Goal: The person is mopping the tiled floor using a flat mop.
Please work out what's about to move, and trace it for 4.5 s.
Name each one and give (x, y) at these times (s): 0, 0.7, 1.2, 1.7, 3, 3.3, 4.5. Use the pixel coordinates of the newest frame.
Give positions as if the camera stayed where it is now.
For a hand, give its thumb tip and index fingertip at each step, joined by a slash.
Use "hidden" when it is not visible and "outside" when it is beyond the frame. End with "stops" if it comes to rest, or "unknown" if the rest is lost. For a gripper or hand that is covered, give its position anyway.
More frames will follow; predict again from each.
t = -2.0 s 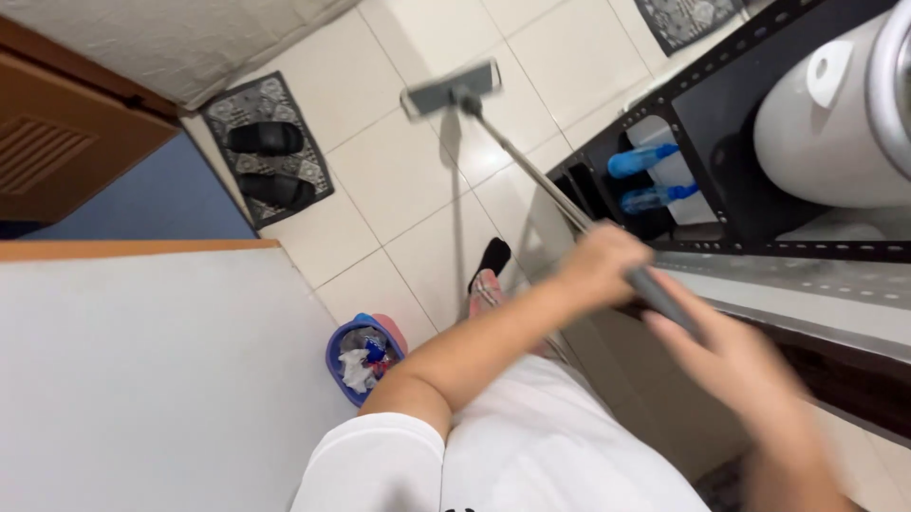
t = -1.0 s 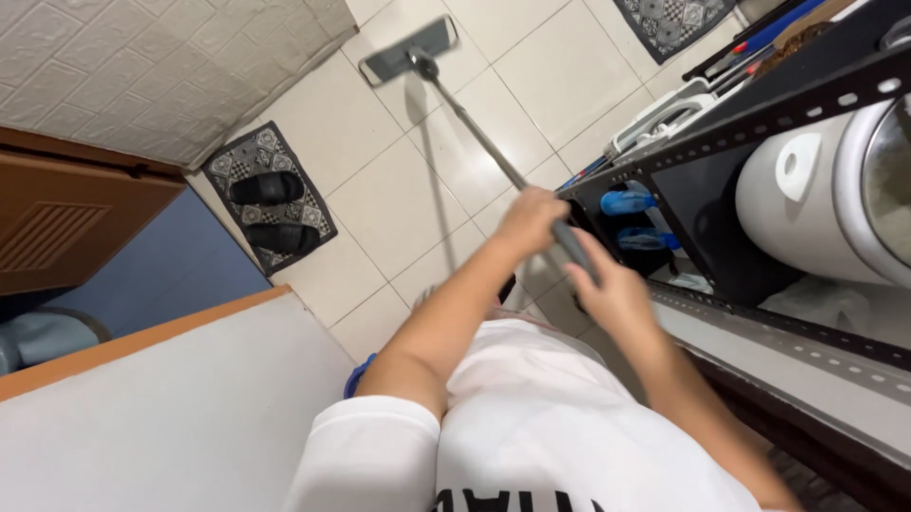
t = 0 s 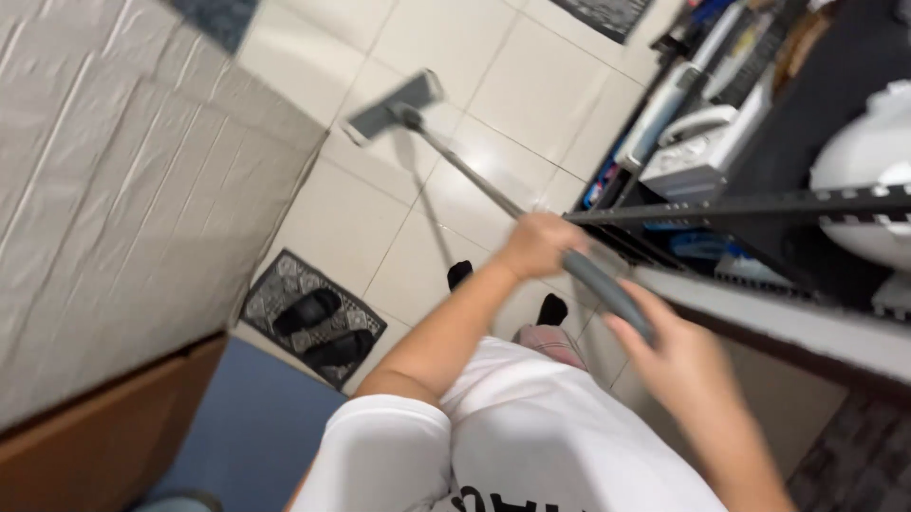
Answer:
gray flat mop with metal pole: (484, 186) (588, 206) (583, 290) (553, 417) (495, 318) (454, 199) outside
left hand: (581, 252)/(581, 249) (622, 290)/(620, 285) (603, 391)/(582, 360) outside (538, 401)/(544, 399) (525, 266)/(506, 258) (404, 89)/(402, 79)
right hand: (610, 324)/(625, 283) (636, 376)/(662, 357) (595, 491)/(619, 459) outside outside/(583, 491) (508, 360)/(537, 322) (397, 98)/(408, 66)

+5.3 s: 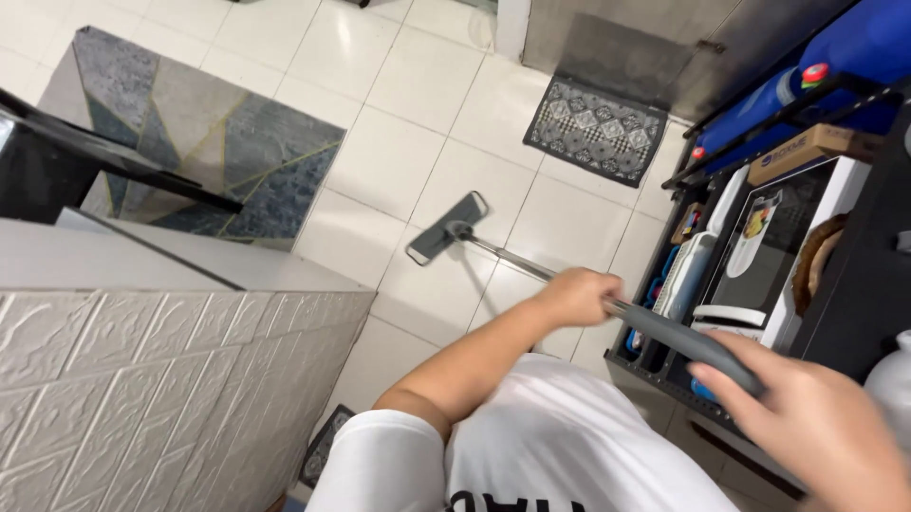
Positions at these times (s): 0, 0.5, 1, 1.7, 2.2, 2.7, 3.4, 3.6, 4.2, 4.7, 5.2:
gray flat mop with metal pole: (524, 265) (458, 202) (523, 148) (466, 90) (429, 42) (497, 104) (530, 123) (547, 137) (515, 127) (433, 55) (430, 62)
left hand: (619, 305)/(614, 301) (516, 251)/(505, 245) (609, 191)/(609, 190) (543, 134)/(546, 132) (492, 91)/(499, 85) (552, 167)/(560, 164) (565, 178)/(568, 179) (584, 199)/(595, 199) (570, 194)/(558, 192) (495, 108)/(482, 109) (492, 114)/(490, 114)
right hand: (700, 375)/(713, 339) (569, 298)/(569, 271) (681, 194)/(700, 175) (576, 124)/(596, 112) (502, 65)/(522, 54) (582, 180)/(598, 171) (591, 227)/(607, 211) (621, 246)/(625, 240) (597, 216)/(607, 191) (491, 111)/(500, 97) (507, 114)/(523, 107)

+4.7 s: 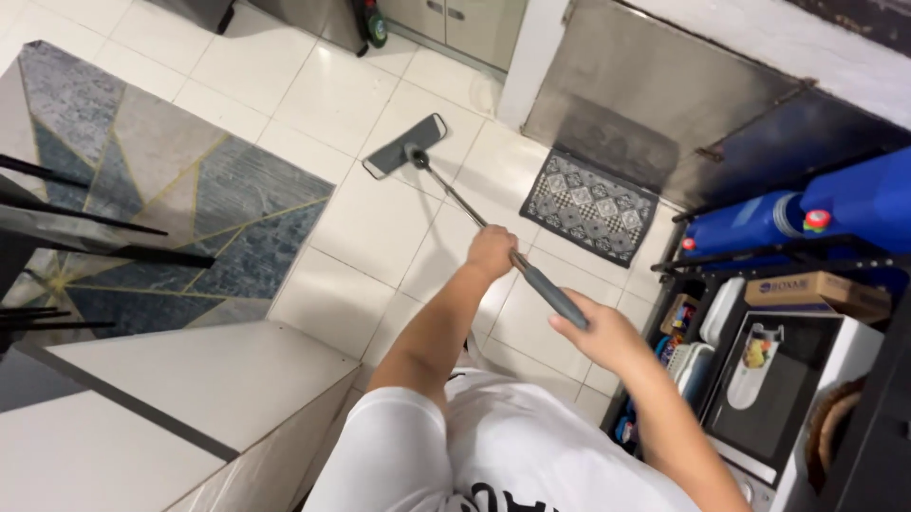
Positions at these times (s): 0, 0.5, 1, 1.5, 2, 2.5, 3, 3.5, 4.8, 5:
gray flat mop with metal pole: (473, 213) (472, 226) (398, 120) (452, 58) (369, 52) outside outside outside outside outside
left hand: (528, 257)/(513, 253) (532, 279)/(530, 277) (453, 166)/(456, 163) (528, 91)/(533, 76) (427, 84)/(425, 80) outside/(369, 5) outside outside outside outside
right hand: (551, 320)/(556, 293) (580, 349)/(588, 323) (487, 189)/(486, 167) (613, 42)/(604, 26) (489, 56)/(481, 37) outside outside outside outside outside

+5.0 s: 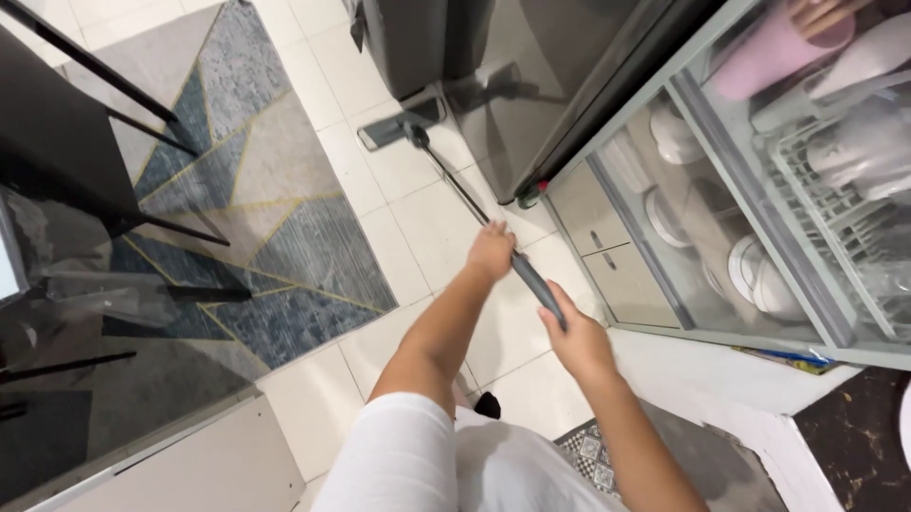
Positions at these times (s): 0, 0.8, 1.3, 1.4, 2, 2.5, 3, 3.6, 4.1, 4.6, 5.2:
gray flat mop with metal pole: (468, 201) (542, 350) (453, 238) (429, 209) (364, 165) (344, 129) (304, 2) outside outside outside outside
left hand: (524, 253)/(510, 241) (632, 418)/(634, 419) (537, 271)/(543, 275) (518, 250)/(520, 248) (431, 213)/(436, 207) (417, 173)/(423, 158) (368, 57)/(372, 52) (365, 1)/outside outside outside outside
right hand: (541, 308)/(550, 279) outside/(738, 463) (630, 338)/(626, 295) (578, 302)/(576, 264) (448, 258)/(447, 215) (440, 209)/(439, 178) (371, 55)/(373, 36) outside outside outside outside

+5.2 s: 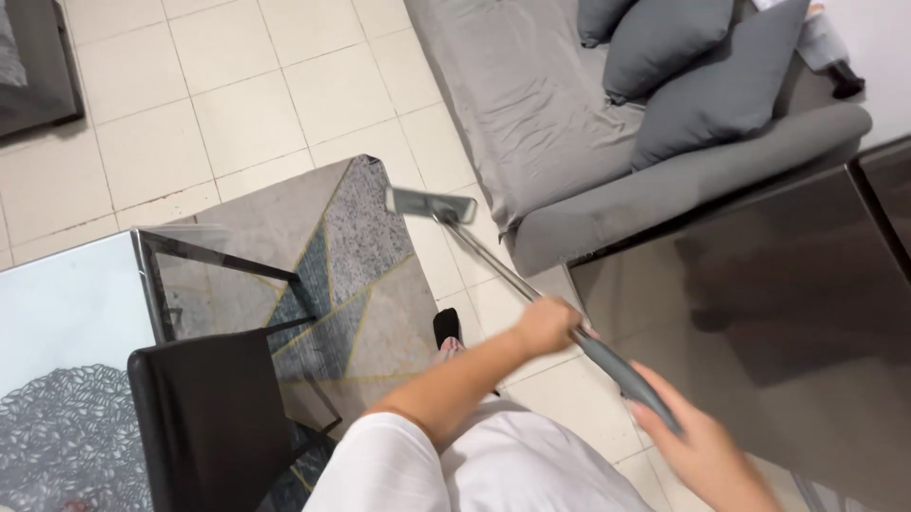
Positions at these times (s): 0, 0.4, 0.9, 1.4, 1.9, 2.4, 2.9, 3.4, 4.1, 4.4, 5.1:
gray flat mop with metal pole: (512, 279) (515, 297) (432, 147) (389, 71) (429, 112) (395, 2) (422, 4) outside outside outside outside
left hand: (577, 337)/(572, 330) (591, 360)/(565, 356) (492, 200)/(479, 203) (451, 128)/(442, 129) (507, 144)/(492, 153) (455, 38)/(458, 29) (485, 5)/(483, 10) outside outside outside outside
right hand: (636, 411)/(637, 371) (618, 447)/(627, 397) (488, 236)/(499, 209) (440, 128)/(451, 105) (558, 195)/(572, 172) (486, 36)/(492, 25) (552, 25)/(549, 17) outside outside outside outside

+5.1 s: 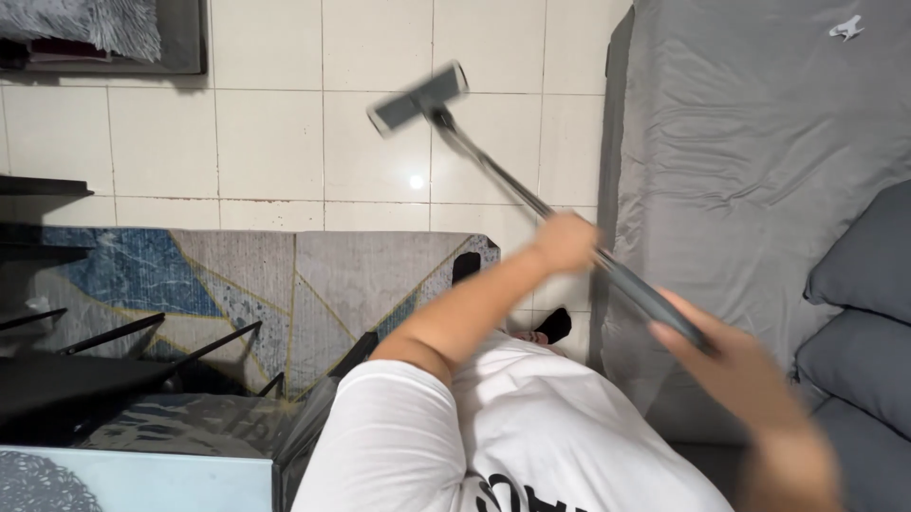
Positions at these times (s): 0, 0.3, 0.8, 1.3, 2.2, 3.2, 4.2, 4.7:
gray flat mop with metal pole: (527, 198) (568, 259) (429, 155) (552, 231) (547, 257) (555, 271) (482, 109) (472, 185)
left hand: (595, 258)/(588, 250) (669, 340)/(667, 334) (486, 208)/(485, 211) (630, 315)/(652, 308) (568, 322)/(579, 320) (555, 335)/(560, 327) (506, 173)/(511, 174) (496, 286)/(497, 277)
right hand: (659, 335)/(661, 295) (790, 444)/(788, 394) (516, 278)/(524, 246) (725, 433)/(733, 402) (601, 444)/(612, 435) (553, 440)/(575, 427) (469, 244)/(489, 245) (497, 404)/(526, 389)

